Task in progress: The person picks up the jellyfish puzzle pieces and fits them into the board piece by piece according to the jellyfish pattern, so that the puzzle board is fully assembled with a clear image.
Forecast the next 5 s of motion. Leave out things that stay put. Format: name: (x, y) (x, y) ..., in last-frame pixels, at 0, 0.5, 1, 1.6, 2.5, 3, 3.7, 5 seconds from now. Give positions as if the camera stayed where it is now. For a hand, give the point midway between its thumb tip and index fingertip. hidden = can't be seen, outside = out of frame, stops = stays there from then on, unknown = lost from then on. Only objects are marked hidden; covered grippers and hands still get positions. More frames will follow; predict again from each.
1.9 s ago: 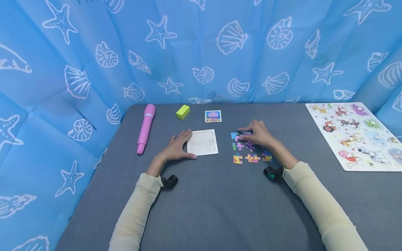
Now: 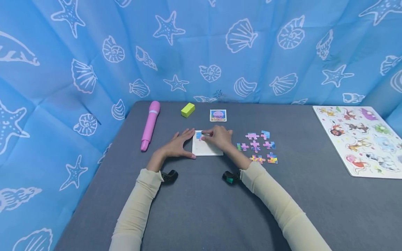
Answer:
pink jellyfish head puzzle piece: (252, 136) (252, 136) (252, 136) (252, 136) (215, 133) (208, 135) stops
right hand: (206, 134) (217, 130) (258, 132) (260, 136) (220, 133) (214, 135) (209, 135) (275, 134)

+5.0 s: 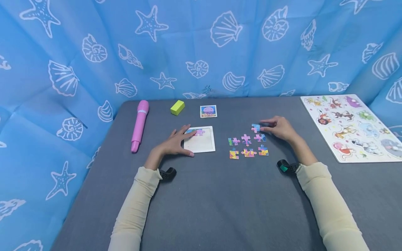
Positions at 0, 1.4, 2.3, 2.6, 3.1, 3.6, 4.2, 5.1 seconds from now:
light blue corner puzzle piece: (256, 128) (215, 124) (207, 131) stops
right hand: (265, 126) (222, 124) (209, 130) (207, 132) (208, 133) (212, 131) (239, 138) (239, 141)

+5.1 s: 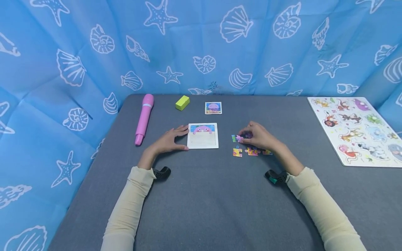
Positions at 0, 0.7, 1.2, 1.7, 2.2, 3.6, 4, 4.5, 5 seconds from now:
green and pink edge puzzle piece: (237, 139) (206, 135) (196, 136) stops
right hand: (243, 139) (213, 135) (202, 136) (200, 135) (201, 135) (201, 135) (214, 129) (253, 130) (258, 138)

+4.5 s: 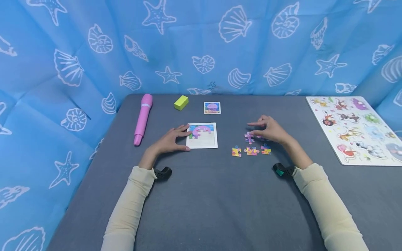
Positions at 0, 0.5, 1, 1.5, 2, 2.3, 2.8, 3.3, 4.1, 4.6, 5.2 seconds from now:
pink and purple center puzzle piece: (249, 138) (249, 138) (249, 137) (228, 128) (205, 133) (202, 134) stops
right hand: (252, 130) (257, 138) (256, 138) (234, 130) (211, 134) (208, 134) (204, 134) (204, 136) (243, 127) (271, 134) (272, 137)

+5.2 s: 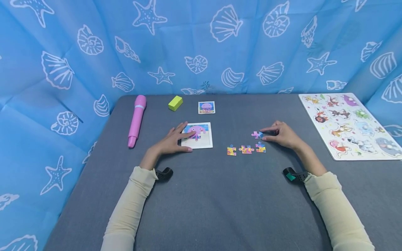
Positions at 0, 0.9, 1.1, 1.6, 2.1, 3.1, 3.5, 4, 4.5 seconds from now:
pink and blue edge puzzle piece: (258, 135) (212, 132) (206, 134) stops
yellow and orange corner puzzle piece: (232, 151) (232, 151) (232, 151) (232, 151) (232, 151) (232, 151) (232, 151) (231, 150) (225, 146)
right hand: (266, 135) (220, 133) (214, 134) (209, 134) (206, 136) (240, 134) (240, 149) (238, 150) (230, 147)

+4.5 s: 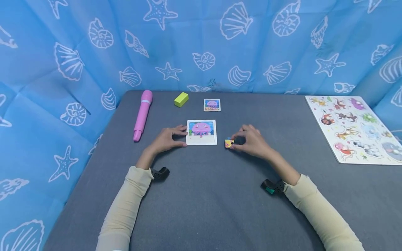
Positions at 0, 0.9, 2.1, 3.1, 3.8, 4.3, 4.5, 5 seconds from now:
yellow and orange corner puzzle piece: (229, 144) (193, 138) stops
orange and pink edge puzzle piece: (250, 148) (250, 148) (250, 148) (251, 148) (242, 142) (207, 137) (201, 138) (200, 138)
right hand: (234, 145) (198, 139) (206, 132) (259, 147) (249, 143) (214, 136) (209, 138) (205, 138)

